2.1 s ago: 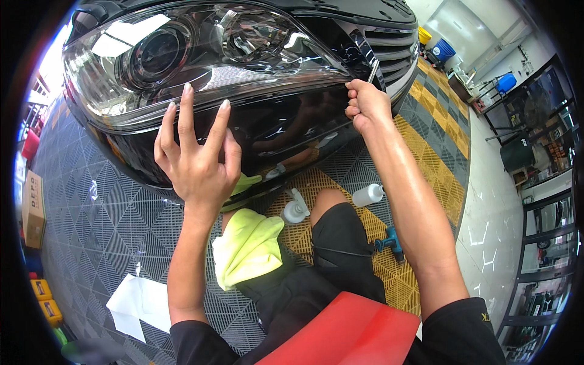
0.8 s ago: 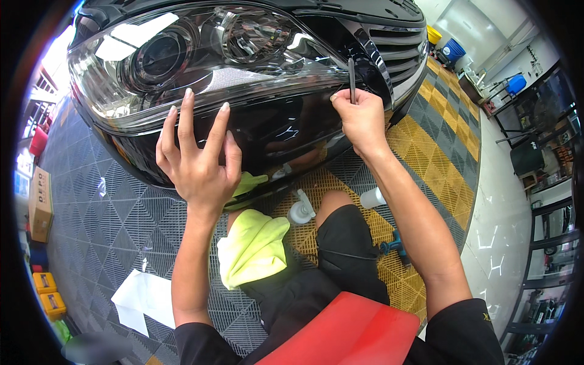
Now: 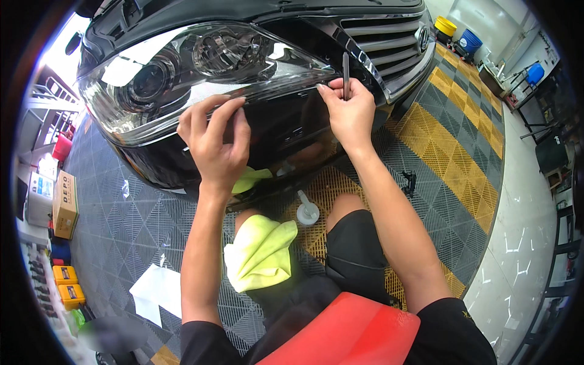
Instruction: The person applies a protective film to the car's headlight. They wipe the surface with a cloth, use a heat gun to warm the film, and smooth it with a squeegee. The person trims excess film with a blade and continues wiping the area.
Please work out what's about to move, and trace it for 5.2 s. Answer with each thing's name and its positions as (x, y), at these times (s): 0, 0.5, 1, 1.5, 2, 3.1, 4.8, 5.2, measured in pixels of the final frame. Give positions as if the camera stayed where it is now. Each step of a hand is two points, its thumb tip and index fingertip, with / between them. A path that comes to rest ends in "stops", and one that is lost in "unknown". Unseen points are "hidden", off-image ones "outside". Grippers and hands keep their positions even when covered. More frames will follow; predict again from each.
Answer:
slim metal utility knife: (346, 77) (340, 71) (341, 73) (334, 75) (307, 100) (316, 98) (282, 131) (332, 164)
thin strip of clear film: (301, 89) (295, 89) (297, 89) (293, 89) (276, 99) (237, 114) hidden hidden
left hand: (242, 114)/(244, 100) (240, 117)/(245, 101) (243, 117)/(249, 102) (244, 118)/(249, 101) (251, 115)/(254, 98) (227, 137)/(222, 134) (194, 197)/(185, 198) (234, 104)/(216, 99)
right hand: (322, 85)/(331, 89) (319, 81)/(322, 87) (322, 84)/(331, 88) (316, 85)/(320, 91) (292, 106)/(295, 111) (294, 106)/(301, 115) (266, 146)/(276, 152) (314, 174)/(320, 179)

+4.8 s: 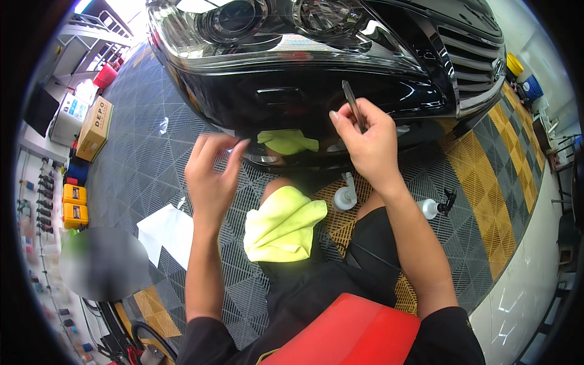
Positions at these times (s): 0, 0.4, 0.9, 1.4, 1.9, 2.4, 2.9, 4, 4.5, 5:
slim metal utility knife: (352, 106) (388, 154) (399, 187) (402, 196) (387, 204) (389, 204) (391, 199) (256, 97) (260, 95) (264, 98)
left hand: (243, 145)/(232, 144) (312, 66)/(296, 55) (390, 70)/(393, 64) (366, 147)/(383, 130) (403, 67)/(391, 55) (406, 69)/(403, 58) (413, 68)/(409, 58) (251, 75)/(277, 95) (260, 77)/(283, 95) (266, 78)/(287, 96)
right hand: (334, 116)/(341, 125) (368, 158)/(372, 165) (384, 190)/(384, 195) (388, 200)/(388, 204) (377, 209)/(377, 213) (379, 209)/(379, 214) (382, 208)/(382, 204) (410, 94)/(412, 78) (432, 96)/(419, 82) (430, 89)/(412, 76)

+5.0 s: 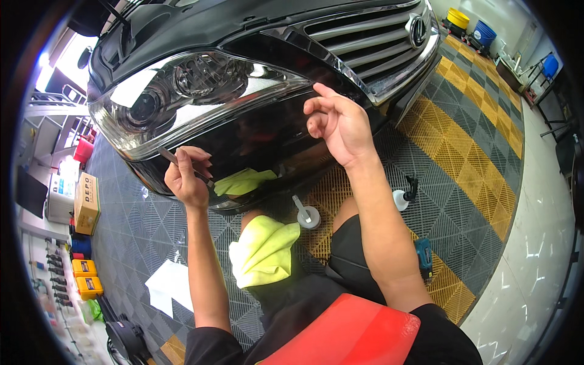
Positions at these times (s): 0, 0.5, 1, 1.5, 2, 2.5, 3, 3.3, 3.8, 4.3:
yellow microfiber cloth: (263, 251) (263, 251) (263, 251) (254, 254) (237, 157) (305, 135) (198, 258) (183, 277) (179, 268) (159, 183)
slim metal utility knife: (183, 166) (182, 159) (184, 158) (182, 173) (157, 252) (166, 260) (195, 248) (183, 255) (176, 251) (147, 246)
left hand: (178, 151)/(202, 156) (184, 149)/(208, 157) (185, 149)/(208, 157) (157, 163)/(186, 167) (137, 252)/(164, 250) (153, 255)/(177, 254) (203, 253)/(200, 232) (188, 247)/(189, 245) (180, 246)/(184, 245) (149, 242)/(151, 228)
right hand: (328, 94)/(315, 85) (318, 99)/(307, 86) (311, 103)/(300, 89) (263, 253)/(266, 246) (173, 162)/(172, 151) (312, 107)/(317, 97) (222, 229)/(213, 224) (197, 251)/(190, 240) (211, 270)/(205, 254) (146, 85)/(124, 85)

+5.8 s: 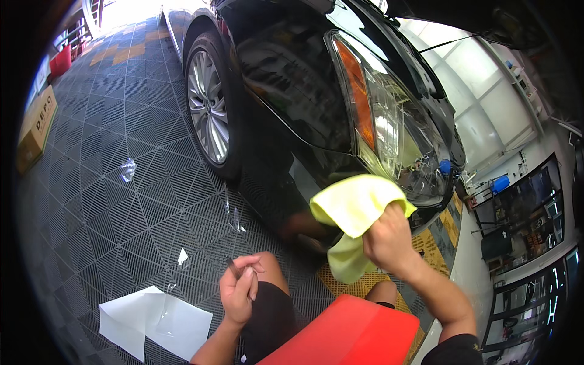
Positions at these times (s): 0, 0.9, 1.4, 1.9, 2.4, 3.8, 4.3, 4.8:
yellow microfiber cloth: (358, 214) (274, 317) (323, 321) (323, 321) (263, 291) (334, 153) (297, 94) (283, 224)
slim metal utility knife: (236, 273) (276, 269) (279, 263) (299, 258) (239, 201) (224, 193) (222, 207) (216, 201)
left hand: (248, 272)/(257, 260) (274, 262)/(291, 263) (288, 264)/(288, 261) (310, 266)/(304, 262) (242, 199)/(246, 211) (228, 195)/(243, 211) (224, 208)/(240, 225) (220, 200)/(242, 216)
right hand: (366, 232)/(359, 212) (286, 329)/(277, 317) (341, 327)/(348, 283) (376, 280)/(383, 263) (280, 297)/(281, 296) (348, 158)/(346, 131) (315, 81)/(317, 56) (278, 234)/(273, 216)

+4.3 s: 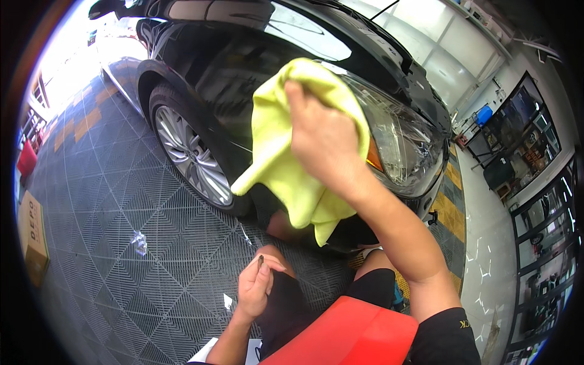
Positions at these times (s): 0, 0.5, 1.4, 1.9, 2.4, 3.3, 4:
yellow microfiber cloth: (294, 146) (317, 254) (272, 295) (274, 298) (278, 295) (267, 297) (267, 297)
slim metal utility knife: (260, 264) (254, 263) (273, 303) (280, 305) (288, 295) (317, 259) (352, 257)
left hand: (263, 265)/(281, 270) (258, 263)/(281, 264) (281, 304)/(270, 309) (285, 307)/(275, 310) (280, 300)/(275, 303) (330, 269)/(349, 254) (328, 109)/(290, 62)
right hand: (301, 119)/(294, 91) (317, 264)/(307, 252) (431, 266)/(406, 253) (335, 51)/(363, 31) (330, 275)/(340, 279) (315, 276)/(317, 254) (351, 267)/(346, 261)

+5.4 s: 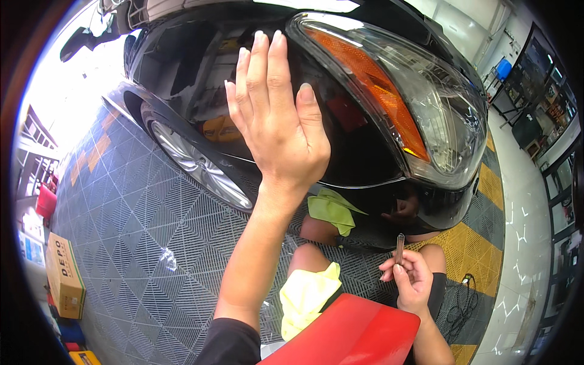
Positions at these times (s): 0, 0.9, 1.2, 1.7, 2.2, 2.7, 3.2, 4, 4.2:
yellow microfiber cloth: (307, 297) (307, 297) (307, 297) (307, 297) (307, 297) (307, 297) (294, 343) outside outside
slim metal utility knife: (400, 250) (372, 264) (364, 272) (333, 295) (350, 303) (387, 296) (434, 302) (502, 293) (519, 290)
right hand: (396, 268)/(395, 254) (373, 278)/(370, 265) (368, 285)/(364, 272) (339, 310)/(333, 302) (359, 315)/(353, 308) (388, 304)/(386, 293) (439, 316)/(430, 318) (508, 295)/(508, 293) (524, 291)/(524, 291)

